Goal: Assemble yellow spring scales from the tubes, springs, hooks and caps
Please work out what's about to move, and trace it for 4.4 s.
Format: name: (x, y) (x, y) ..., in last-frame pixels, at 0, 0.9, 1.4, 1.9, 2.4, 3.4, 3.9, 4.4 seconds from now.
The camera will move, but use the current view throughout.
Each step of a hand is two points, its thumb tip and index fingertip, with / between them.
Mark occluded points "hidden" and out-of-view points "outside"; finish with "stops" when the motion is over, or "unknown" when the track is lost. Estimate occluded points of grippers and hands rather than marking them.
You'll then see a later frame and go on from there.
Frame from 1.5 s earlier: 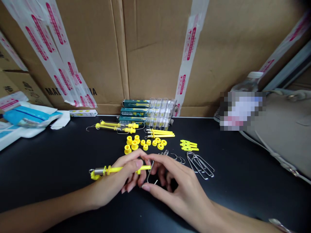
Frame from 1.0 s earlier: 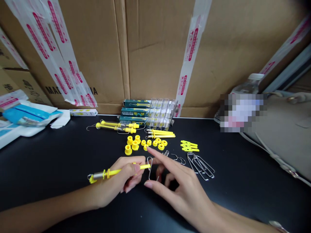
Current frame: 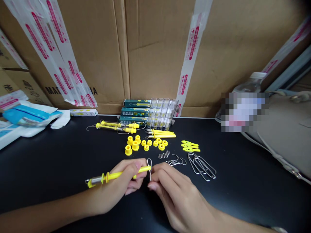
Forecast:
yellow scale rod with spring and end tab: (117, 175) (119, 178) (119, 179) (122, 183) (122, 179) (121, 177) (124, 181) (127, 189)
metal wire hanging loop: (150, 170) (148, 179) (150, 181) (151, 183) (153, 179) (152, 180) (154, 180) (155, 181)
yellow ring cap: (135, 175) (133, 171) (134, 174) (138, 175) (136, 173) (137, 172) (140, 174) (143, 181)
left hand: (146, 159)/(136, 177) (148, 163)/(136, 183) (149, 169)/(134, 185) (151, 172)/(136, 187) (150, 165)/(140, 195) (148, 171)/(136, 197) (153, 169)/(147, 191) (158, 174)/(157, 204)
right hand: (155, 183)/(150, 192) (140, 200)/(154, 182) (145, 180)/(151, 183) (155, 166)/(156, 177) (154, 161)/(156, 175) (150, 169)/(153, 176) (152, 164)/(155, 174) (152, 161)/(157, 174)

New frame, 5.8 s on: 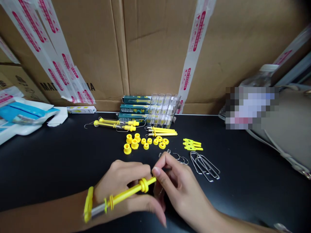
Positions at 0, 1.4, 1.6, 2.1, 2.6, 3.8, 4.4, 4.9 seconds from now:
yellow scale rod with spring and end tab: (123, 195) (127, 225) (127, 226) outside (123, 201) (126, 187) (126, 184) (126, 193)
metal wire hanging loop: (157, 189) (152, 178) (151, 178) (150, 178) (157, 185) (163, 190) (164, 199) (162, 193)
yellow ring cap: (144, 185) hidden hidden hidden (146, 188) (150, 185) stops
left hand: (169, 207)/(148, 196) (154, 185)/(147, 193) (152, 183)/(146, 191) (148, 190)/(148, 197) (163, 188)/(153, 192) (170, 199)/(155, 194) (163, 217)/(168, 197) (165, 206)/(148, 195)
right hand: (150, 164)/(156, 177) (150, 165)/(154, 179) (148, 167)/(153, 181) (148, 168)/(153, 181) (146, 171)/(146, 177) (151, 172)/(156, 175) (150, 186)/(160, 185) (153, 180)/(159, 181)

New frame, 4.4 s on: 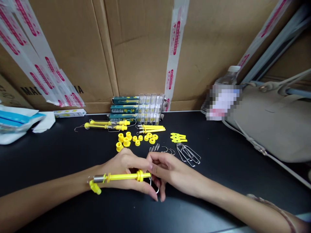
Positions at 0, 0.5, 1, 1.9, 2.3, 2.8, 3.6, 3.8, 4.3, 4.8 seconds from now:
yellow scale rod with spring and end tab: (119, 177) (120, 185) (122, 175) (137, 165) (154, 157) (147, 162) (146, 168) (146, 168) (147, 181) (147, 176)
metal wire hanging loop: (153, 184) (151, 180) (154, 178) (154, 158) (154, 151) (151, 162) (147, 169) (147, 171) (150, 178) (151, 173)
yellow ring cap: (140, 175) (141, 177) (139, 174) (145, 161) hidden hidden hidden hidden hidden hidden
left hand: (153, 200)/(157, 183) (155, 191)/(140, 184) (158, 188)/(152, 182) (153, 156)/(156, 159) (155, 155)/(150, 168) (142, 153)/(139, 166) (142, 158)/(134, 170) (142, 157)/(134, 169) (143, 169)/(136, 178) (142, 162)/(134, 176)
right hand: (139, 173)/(149, 174) (143, 170)/(149, 171) (146, 162)/(155, 173) (161, 143)/(160, 154) (154, 148)/(154, 156) (151, 154)/(143, 146) (146, 156)/(141, 159) (146, 160)/(141, 169) (150, 168)/(161, 180) (149, 168)/(155, 181)

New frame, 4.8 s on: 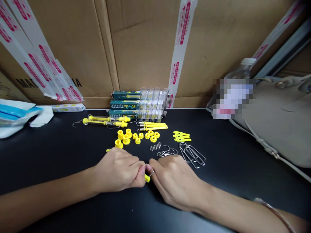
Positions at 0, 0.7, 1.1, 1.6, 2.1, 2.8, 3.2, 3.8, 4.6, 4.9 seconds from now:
yellow scale rod with spring and end tab: (146, 177) (147, 176) (148, 175) (148, 172) (149, 170) (146, 160) (143, 166) (140, 152) (144, 158) (138, 167)
metal wire hanging loop: (151, 173) (144, 183) (144, 181) (151, 182) (152, 175) (151, 170) (150, 162) (163, 145) (165, 150) (156, 158)
left hand: (141, 162)/(133, 176) (143, 161)/(136, 173) (144, 159)/(136, 173) (143, 169)/(144, 174) (147, 167)/(136, 176) (143, 160)/(137, 170) (152, 171)/(143, 167) (143, 155)/(146, 152) (143, 157)/(151, 154) (152, 168)/(152, 152)
right hand: (149, 168)/(156, 182) (153, 172)/(151, 184) (152, 171)/(151, 184) (152, 165)/(156, 181) (155, 162)/(159, 179) (154, 160)/(154, 175) (156, 159)/(152, 155) (169, 142)/(169, 147) (171, 144)/(172, 147) (157, 155)/(166, 160)

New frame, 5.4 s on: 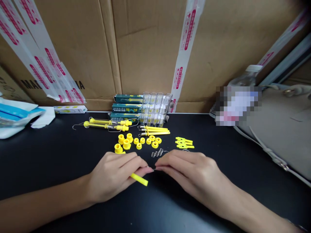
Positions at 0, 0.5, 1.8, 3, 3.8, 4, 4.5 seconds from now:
yellow scale rod with spring and end tab: (136, 177) (137, 171) (143, 179) (154, 171) (164, 179) stops
metal wire hanging loop: (155, 170) (167, 161) stops
yellow ring cap: hidden hidden (134, 175) (183, 127) (167, 136) (165, 138) (158, 136)
left hand: (150, 168)/(144, 169) (152, 171)/(146, 162) (134, 187)/(154, 166) (140, 170)/(154, 166) (141, 181)/(158, 183) stops
right hand: (164, 167)/(156, 170) (173, 154)/(164, 145) (140, 203)/(136, 175) (182, 133)/(183, 120) (169, 137)/(163, 132) (167, 138)/(164, 136) (170, 137)/(162, 132)

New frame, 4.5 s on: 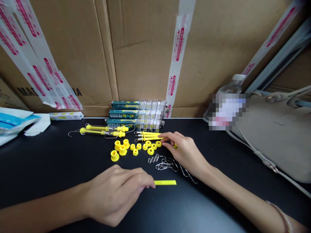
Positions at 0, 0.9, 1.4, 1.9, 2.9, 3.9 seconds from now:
yellow scale rod with spring and end tab: (159, 183) (151, 173) (158, 149) (154, 157) (162, 170) (164, 169)
left hand: (138, 187)/(153, 188) (142, 178)/(154, 167) (139, 162)/(143, 152) (134, 163)/(137, 171) (135, 166)/(140, 170) (142, 175)/(140, 180)
right hand: (166, 142)/(158, 138) (152, 173)/(149, 164) (169, 147)/(165, 148) (163, 163)/(151, 154) (153, 175)/(150, 169) (153, 173)/(153, 167)

